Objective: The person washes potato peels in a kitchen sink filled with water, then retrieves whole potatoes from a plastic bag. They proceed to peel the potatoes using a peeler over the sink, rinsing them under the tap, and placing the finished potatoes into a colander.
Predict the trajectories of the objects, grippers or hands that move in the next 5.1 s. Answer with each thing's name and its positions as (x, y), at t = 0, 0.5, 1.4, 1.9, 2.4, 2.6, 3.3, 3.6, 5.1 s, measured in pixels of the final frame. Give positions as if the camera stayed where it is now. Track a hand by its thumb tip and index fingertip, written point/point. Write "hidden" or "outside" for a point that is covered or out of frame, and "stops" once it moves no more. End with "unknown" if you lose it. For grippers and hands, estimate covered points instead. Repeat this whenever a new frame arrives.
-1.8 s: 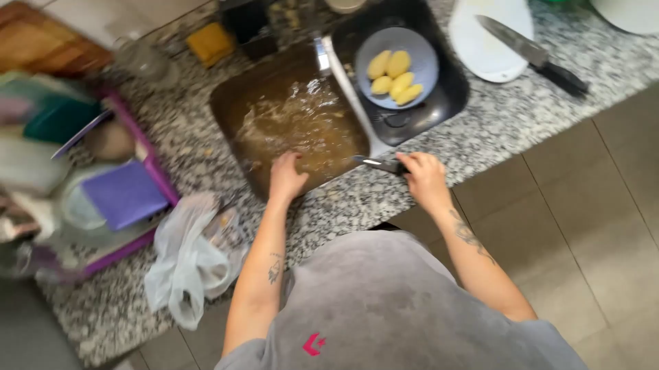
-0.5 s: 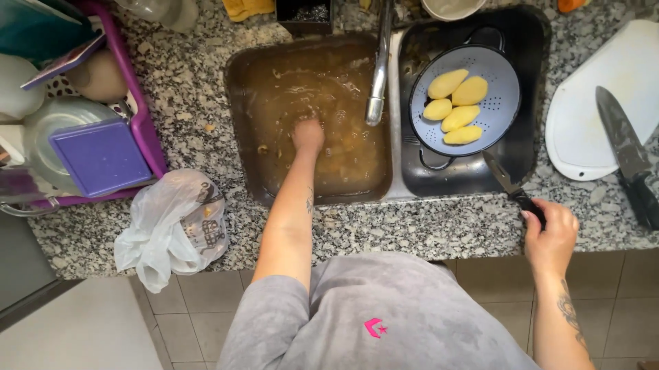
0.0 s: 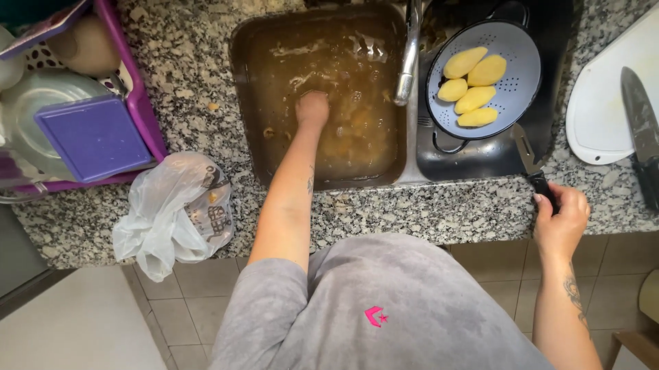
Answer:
right hand: (543, 197)/(551, 188) (540, 197)/(551, 189) (431, 104)/(435, 83) outside (368, 57)/(349, 34) outside outside outside (358, 7)/outside

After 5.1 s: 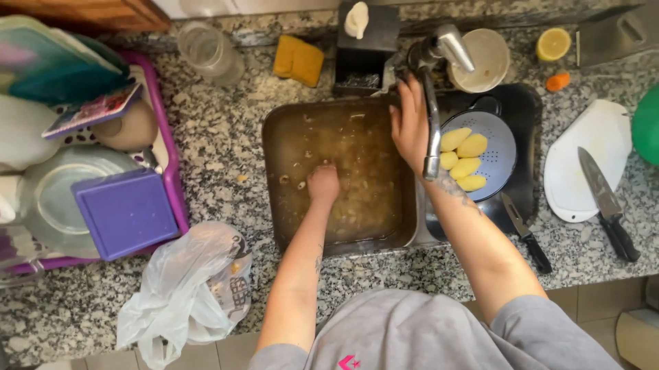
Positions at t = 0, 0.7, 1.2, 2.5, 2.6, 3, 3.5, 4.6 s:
right hand: (392, 107)/(399, 80) (381, 121)/(391, 97) (401, 134)/(413, 106) (388, 184)/(395, 182) (389, 182)/(396, 182) (391, 181)/(398, 182) (340, 180)/(331, 172) (434, 133)/(428, 124)

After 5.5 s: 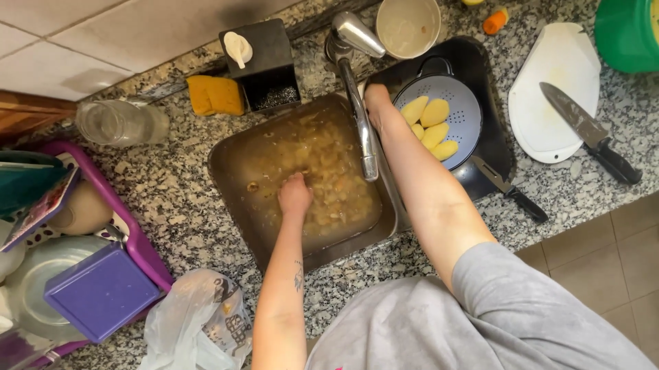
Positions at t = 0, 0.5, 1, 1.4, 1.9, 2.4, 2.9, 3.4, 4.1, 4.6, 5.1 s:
right hand: (361, 94)/(362, 100) (334, 165)/(332, 143) (348, 124)/(350, 102) (362, 92)/(377, 83) (367, 89)/(360, 101) (363, 103)/(358, 97) (345, 167)/(350, 162) (370, 155)/(385, 130) (425, 124)/(422, 112) (340, 140)/(334, 120) (335, 192)/(311, 185)

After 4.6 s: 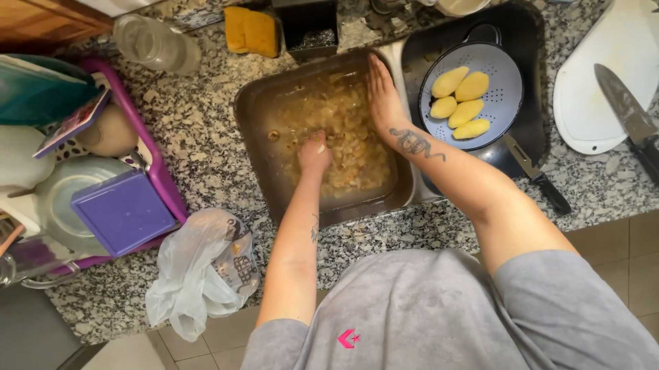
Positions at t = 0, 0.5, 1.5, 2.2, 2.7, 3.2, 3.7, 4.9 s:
right hand: (371, 100)/(368, 79) (358, 154)/(335, 142) (351, 135)/(340, 104) (322, 142)/(317, 123) (345, 131)/(336, 113) (383, 111)/(372, 109) (386, 111)/(375, 111) (387, 112)/(377, 115)

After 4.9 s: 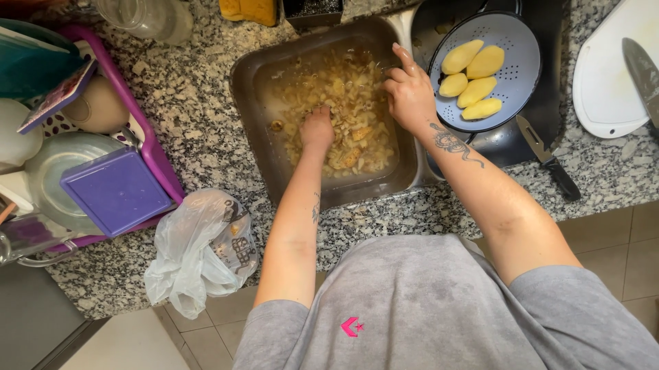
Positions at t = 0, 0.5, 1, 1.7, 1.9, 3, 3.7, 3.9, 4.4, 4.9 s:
pile of potato peels: (345, 115) (345, 115) (345, 115) (345, 115) (345, 115) (345, 115) (338, 117) (336, 130) (338, 145) (323, 158)
left hand: (321, 127)/(325, 111) (321, 126)/(324, 111) (321, 126)/(325, 112) (320, 129)/(323, 114) (321, 130)/(324, 114) (321, 127)/(324, 114) (325, 145)/(321, 118) (315, 166)/(323, 129) (327, 169)/(330, 151) (292, 217)/(286, 200)
right hand: (394, 87)/(384, 90) (394, 87)/(384, 90) (394, 88)/(383, 90) (395, 87)/(383, 90) (395, 88)/(383, 90) (395, 87)/(384, 90) (393, 91)/(383, 94) (381, 116)/(360, 108) (373, 171)/(360, 153) (373, 209)/(370, 199)

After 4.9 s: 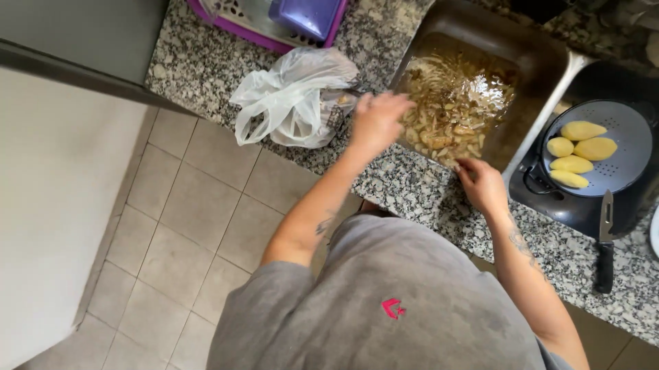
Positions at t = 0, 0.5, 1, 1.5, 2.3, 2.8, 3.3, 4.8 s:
white plastic bag of potatoes: (295, 98) (304, 103) (303, 97) (315, 99) (314, 111) (330, 115) (330, 114) (321, 105)
dark brown unpeeled potato: hidden hidden hidden hidden (340, 120) (340, 120) (355, 127) (442, 80)
light brown unpeeled potato: hidden hidden hidden hidden (300, 112) (300, 112) (300, 112) (329, 93)
left hand: (394, 125)/(410, 103) (273, 93)/(268, 95) (258, 76)/(269, 82) (281, 107)/(274, 81) (267, 88)/(254, 77) (311, 147)/(304, 124) (323, 139)/(320, 107) (306, 90)/(313, 66)
right hand: (457, 167)/(457, 162) (436, 165)/(442, 155) (343, 99)/(341, 98) (338, 129)/(352, 120) (343, 119)/(347, 100) (361, 143)/(364, 127) (359, 123)/(353, 112) (340, 127)/(341, 108)

